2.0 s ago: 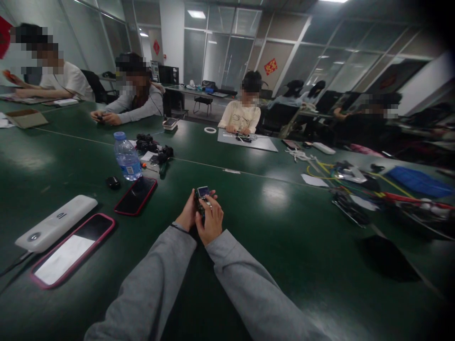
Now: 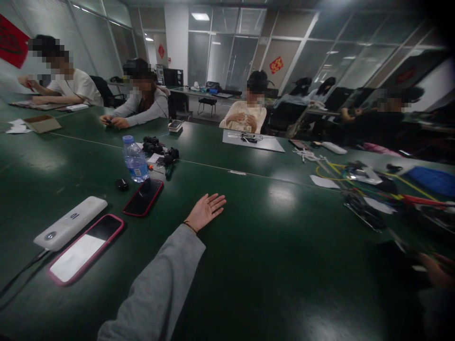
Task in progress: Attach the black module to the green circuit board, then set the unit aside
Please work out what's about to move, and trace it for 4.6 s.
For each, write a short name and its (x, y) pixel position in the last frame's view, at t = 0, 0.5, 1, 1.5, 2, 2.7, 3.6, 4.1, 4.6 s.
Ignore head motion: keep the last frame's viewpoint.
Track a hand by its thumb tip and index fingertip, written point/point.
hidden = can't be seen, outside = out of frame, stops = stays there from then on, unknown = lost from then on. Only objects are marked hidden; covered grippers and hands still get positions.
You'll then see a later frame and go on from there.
green circuit board with small screen: hidden hidden hidden (211, 205) (215, 206) (207, 213) (207, 218) (207, 216) (207, 213)
black plastic module casing: (402, 265) (320, 220) (289, 203) (212, 208) (216, 209) (208, 213) (208, 221) (209, 219) (208, 216)
left hand: (209, 194)/(218, 195) (209, 194)/(217, 194) (205, 192)/(212, 190) (199, 190)/(205, 189) (208, 195)/(207, 190) (207, 198)/(207, 192) (211, 204)/(212, 197) (208, 199)/(211, 195) (204, 196)/(209, 193)

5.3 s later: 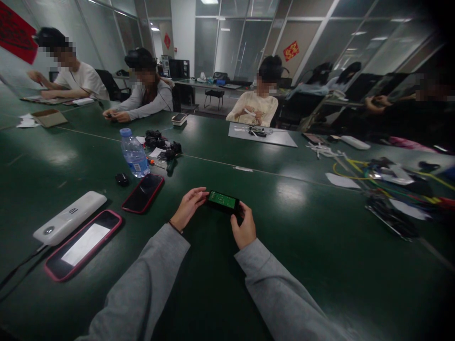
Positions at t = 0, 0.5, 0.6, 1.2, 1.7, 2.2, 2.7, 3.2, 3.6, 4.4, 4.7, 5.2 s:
green circuit board with small screen: (223, 200) (224, 201) (223, 204) (223, 205) (216, 208) hidden hidden hidden hidden (210, 203) (208, 201) (204, 198)
black plastic module casing: (224, 204) (225, 204) (226, 207) (224, 207) (219, 207) (218, 209) (216, 201) (208, 202) (210, 202) (223, 198) stops
left hand: (202, 193)/(205, 188) (205, 196)/(206, 189) (205, 194)/(206, 189) (205, 195)/(207, 189) (205, 194)/(208, 189) (202, 193)/(205, 188) (206, 192)/(216, 196) (200, 189)/(212, 194) (203, 189)/(214, 193) (203, 189)/(213, 193) (199, 188)/(211, 192) (196, 186)/(208, 191)
right hand: (234, 214)/(240, 201) (230, 213)/(241, 201) (227, 215)/(239, 202) (229, 217)/(233, 204) (223, 222)/(226, 208) (221, 216)/(225, 204) (220, 211)/(220, 199) (204, 217)/(209, 198) (208, 213)/(215, 195) (231, 204)/(235, 191) (235, 201)/(234, 191) (227, 202)/(230, 193)

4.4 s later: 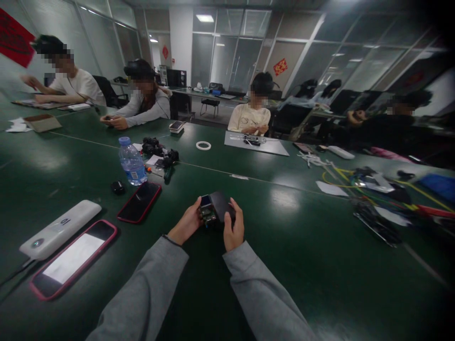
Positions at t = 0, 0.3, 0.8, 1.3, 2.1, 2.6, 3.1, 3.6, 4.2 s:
green circuit board with small screen: (208, 212) (205, 210) (202, 207) (199, 206) (186, 207) (186, 206) (185, 206) (193, 203) (195, 201)
black plastic module casing: (221, 208) (222, 208) (220, 207) (221, 209) (218, 214) (225, 208) (286, 231) (387, 268) (387, 268)
left hand: (201, 198)/(210, 202) (197, 197)/(209, 201) (194, 195)/(206, 200) (192, 195)/(205, 199) (181, 195)/(198, 196) (181, 194)/(198, 195) (180, 195)/(197, 195) (184, 194)/(197, 195) (180, 195)/(195, 194)

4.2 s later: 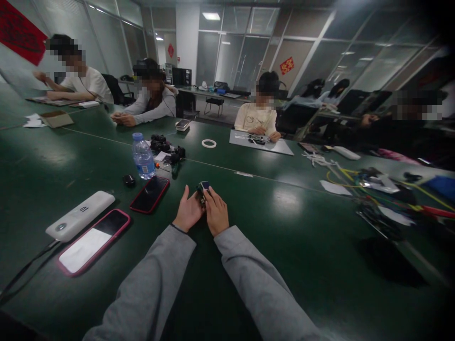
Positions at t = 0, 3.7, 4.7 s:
green circuit board with small screen: (203, 193) hidden (220, 206)
black plastic module casing: (391, 260) hidden (223, 204)
left hand: (189, 187)/(204, 187) (202, 189)/(212, 187) (213, 199)/(212, 188)

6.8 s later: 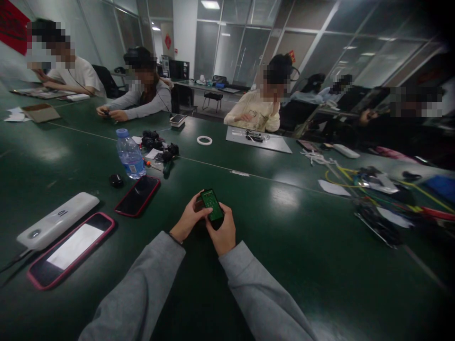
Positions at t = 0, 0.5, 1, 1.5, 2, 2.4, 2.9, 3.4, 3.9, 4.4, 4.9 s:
left hand: (211, 210)/(205, 191) (205, 207)/(200, 187) (206, 209)/(201, 187) (206, 209)/(202, 187) (205, 208)/(203, 187) (204, 203)/(202, 188) (204, 203)/(202, 189) (203, 201)/(202, 189) (200, 199)/(201, 189) (202, 202)/(201, 190) (203, 202)/(203, 191)

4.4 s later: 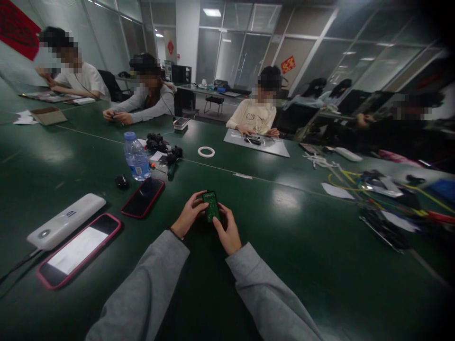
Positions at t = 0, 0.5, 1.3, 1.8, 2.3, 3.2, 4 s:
green circuit board with small screen: (211, 207) (213, 206) hidden hidden hidden hidden (196, 208)
black plastic module casing: (212, 208) (218, 208) (203, 214) (203, 213) (203, 212) (205, 213) (215, 210)
left hand: (208, 203)/(207, 192) (209, 203)/(209, 193) (191, 194)/(210, 195) (189, 193)/(207, 193) (190, 194)/(209, 197) (192, 195)/(209, 200) (185, 193)/(202, 194)
right hand: (215, 218)/(219, 204) (220, 216)/(226, 203) (200, 227)/(214, 204) (204, 223)/(214, 205) (203, 223)/(208, 206) (202, 222)/(216, 204) (224, 211)/(224, 199)

